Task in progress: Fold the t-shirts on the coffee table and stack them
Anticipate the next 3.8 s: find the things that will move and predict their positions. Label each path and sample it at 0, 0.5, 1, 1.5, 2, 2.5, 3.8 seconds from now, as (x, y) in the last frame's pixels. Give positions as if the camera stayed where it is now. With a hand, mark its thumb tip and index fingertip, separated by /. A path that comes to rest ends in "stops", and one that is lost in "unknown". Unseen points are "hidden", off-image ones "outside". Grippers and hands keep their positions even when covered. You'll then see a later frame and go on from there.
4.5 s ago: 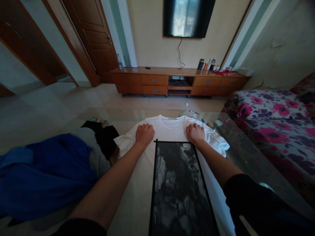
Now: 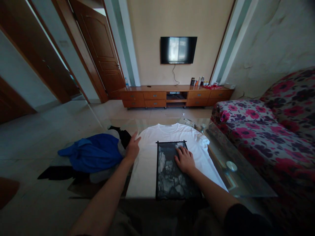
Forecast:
left hand: (138, 147)/(141, 139) (146, 152)/(146, 143) (139, 140)/(138, 139) (154, 157)/(154, 144) (139, 155)/(141, 152) (139, 155)/(142, 155) unknown

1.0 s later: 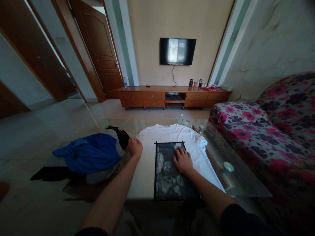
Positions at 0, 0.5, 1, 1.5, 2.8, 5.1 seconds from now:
left hand: (137, 141)/(137, 139) (152, 157)/(152, 144) (137, 155)/(139, 153) (138, 155)/(140, 155) unknown
right hand: (174, 156)/(175, 149) (175, 157)/(175, 149) (174, 157)/(175, 150) (174, 157)/(175, 150) (178, 153)/(179, 147) (202, 143)/(205, 143)

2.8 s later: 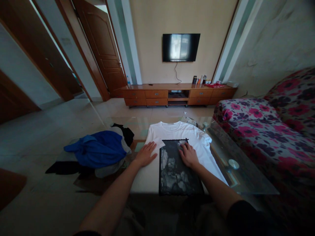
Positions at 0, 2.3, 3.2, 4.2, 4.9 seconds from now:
right hand: (182, 150)/(183, 144) (206, 140)/(209, 141) (188, 145)/(183, 144) (204, 149)/(202, 143) (205, 147)/(206, 147)

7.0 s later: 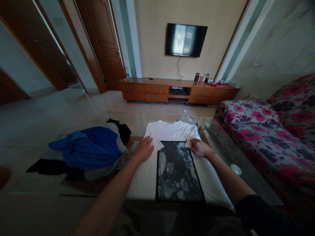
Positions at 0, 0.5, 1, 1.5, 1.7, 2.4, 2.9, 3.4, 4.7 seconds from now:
white t-shirt with dark print: (176, 167) (176, 167) (177, 167) (176, 168) (177, 167) (176, 167) (176, 166) (176, 167) (169, 169)
left hand: (153, 146)/(153, 139) (153, 146)/(153, 140) (153, 146)/(153, 139) (153, 146)/(153, 138) (153, 146)/(153, 138) (153, 146)/(153, 138) (153, 145)/(153, 139) (152, 151)/(154, 144) (140, 159)/(144, 150)
right hand: (192, 148)/(192, 147) (191, 144)/(190, 146) (189, 146)/(188, 140) (189, 129)/(192, 127) (188, 130)/(191, 127) (187, 132)/(188, 129) (190, 136)/(189, 130) (208, 159)/(203, 155) (202, 164)/(202, 155)

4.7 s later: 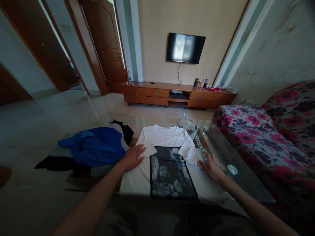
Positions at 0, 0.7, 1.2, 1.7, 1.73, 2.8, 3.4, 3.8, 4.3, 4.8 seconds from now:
left hand: (143, 157)/(146, 149) (145, 158)/(146, 150) (184, 161)/(185, 153) (184, 161)/(185, 152) (184, 161)/(185, 152) (184, 162)/(185, 152) (184, 162)/(186, 153) (182, 157)/(185, 151) (176, 152)/(179, 154) (178, 155)/(182, 152)
right hand: (200, 162)/(200, 154) (182, 212)/(173, 194) (190, 136)/(184, 133) (188, 131)/(187, 132) (188, 131)/(187, 131) (188, 132)/(190, 130) (195, 153)/(191, 151) (198, 164)/(195, 163) (199, 165)/(194, 163) (199, 168)/(194, 164)

